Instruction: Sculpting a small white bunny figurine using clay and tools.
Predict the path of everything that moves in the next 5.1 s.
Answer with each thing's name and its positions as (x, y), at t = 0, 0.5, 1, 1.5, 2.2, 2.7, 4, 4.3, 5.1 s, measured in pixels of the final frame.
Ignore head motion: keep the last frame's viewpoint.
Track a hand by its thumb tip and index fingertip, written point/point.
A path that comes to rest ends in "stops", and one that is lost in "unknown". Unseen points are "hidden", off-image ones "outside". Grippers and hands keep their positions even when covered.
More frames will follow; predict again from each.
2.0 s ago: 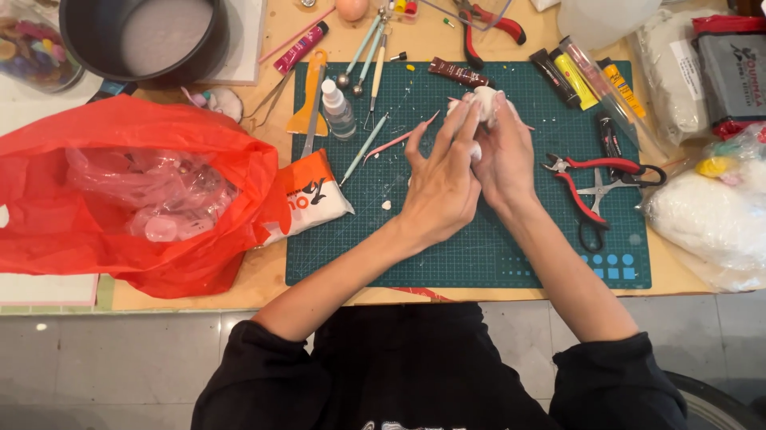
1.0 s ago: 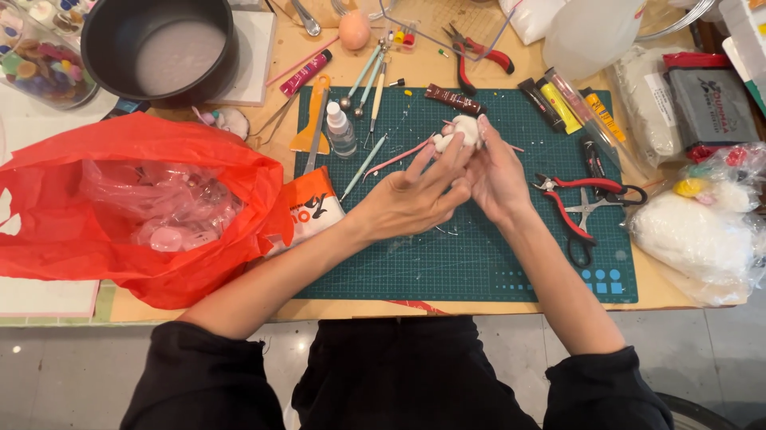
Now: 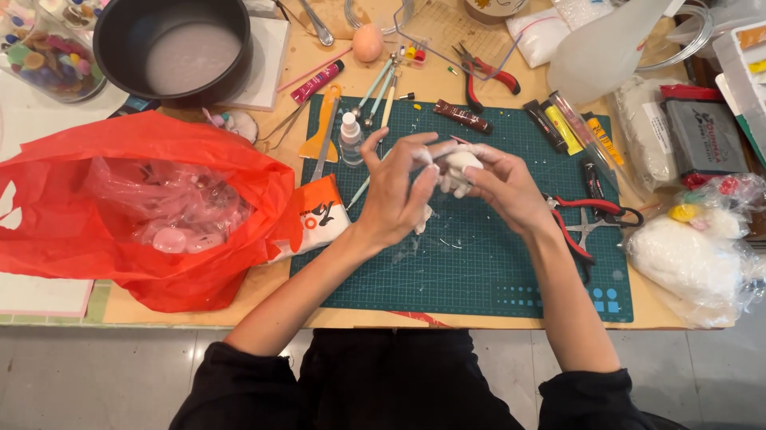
white clay bunny figurine: (458, 168) (461, 169) (462, 171) (468, 164) (457, 157) (479, 159) (524, 134) (559, 134) (510, 149)
small clear spray bottle: (351, 141) (351, 141) (351, 141) (351, 141) (351, 141) (351, 141) (358, 122) (372, 116) (492, 148)
left hand: (436, 173)/(434, 161) (447, 170)/(425, 143) (440, 177)/(443, 152) (443, 165)/(447, 144) (444, 169)/(451, 152) (463, 178)/(463, 149) (396, 138)/(387, 132) (384, 140)/(362, 93) (483, 171)/(519, 122)
right hand: (469, 168)/(453, 148) (470, 171)/(462, 153) (472, 170)/(465, 155) (495, 148)/(465, 148) (485, 139)/(454, 146) (507, 142)/(462, 138) (553, 127)/(511, 118) (611, 126)/(526, 115) (543, 133)/(495, 127)

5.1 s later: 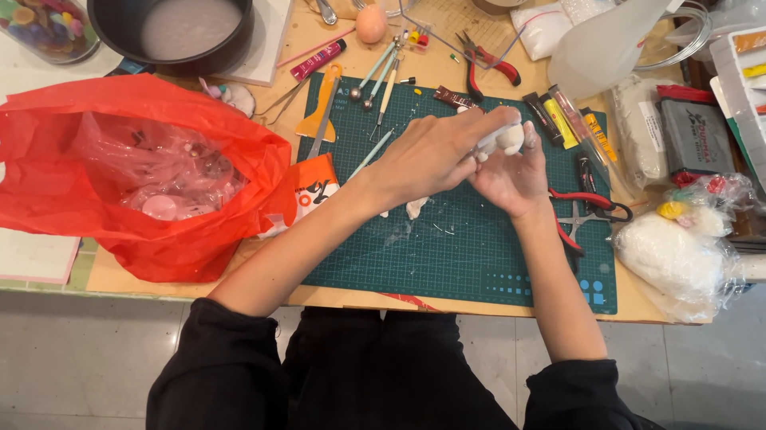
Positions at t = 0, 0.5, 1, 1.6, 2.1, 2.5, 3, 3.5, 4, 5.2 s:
white clay bunny figurine: (503, 140) (498, 140) (500, 130) (531, 151) (520, 156) (512, 156) (508, 155) (505, 155) (505, 154) (502, 133)
small clear spray bottle: (485, 135) (466, 140) (343, 98) (343, 121) stops
pink sculpting tool: (406, 149) (406, 149) (406, 149) (418, 156) (484, 156) (490, 159) (481, 152) (481, 159) (475, 155) (470, 152)
left hand: (475, 158)/(511, 109) (459, 155)/(484, 103) (366, 106)/(337, 69) (397, 164)/(402, 160) (470, 176)/(482, 152) (473, 194)/(488, 162) (466, 184)/(479, 156) (464, 192)/(479, 162) (458, 191)/(473, 157) (462, 187)/(469, 155)
right hand: (535, 125)/(489, 118) (533, 126)/(480, 126) (532, 129)/(486, 123) (574, 150)/(497, 116) (555, 160)/(495, 112) (540, 163)/(490, 113) (536, 163)/(488, 115) (531, 162)/(487, 115) (531, 160)/(487, 114) (542, 130)/(475, 126)

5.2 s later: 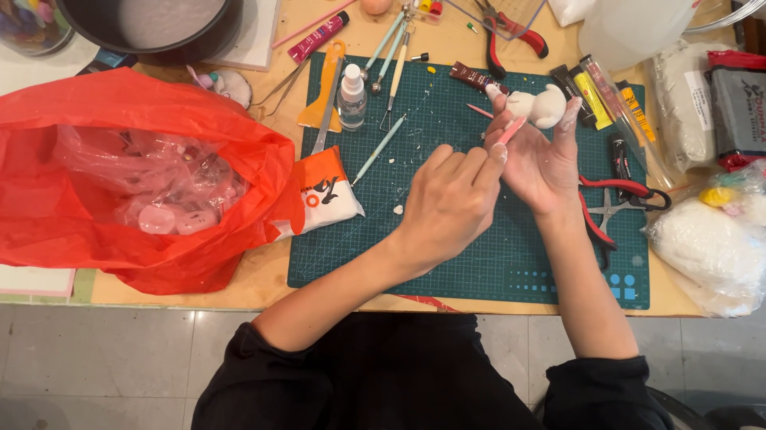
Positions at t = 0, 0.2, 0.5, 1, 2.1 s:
white clay bunny figurine: (535, 107) (530, 110) (524, 111) (521, 112) (518, 117)
pink sculpting tool: (504, 139) (492, 137) (503, 130) (505, 114) (501, 119)
left hand: (491, 176)/(502, 141) (454, 152)/(489, 110) (477, 133)/(476, 119) (478, 123)/(476, 110) (475, 109)/(471, 101)
right hand: (586, 103)/(503, 98) (584, 98)/(494, 105) (566, 97)/(501, 103) (560, 96)/(506, 104) (557, 98)/(504, 115)

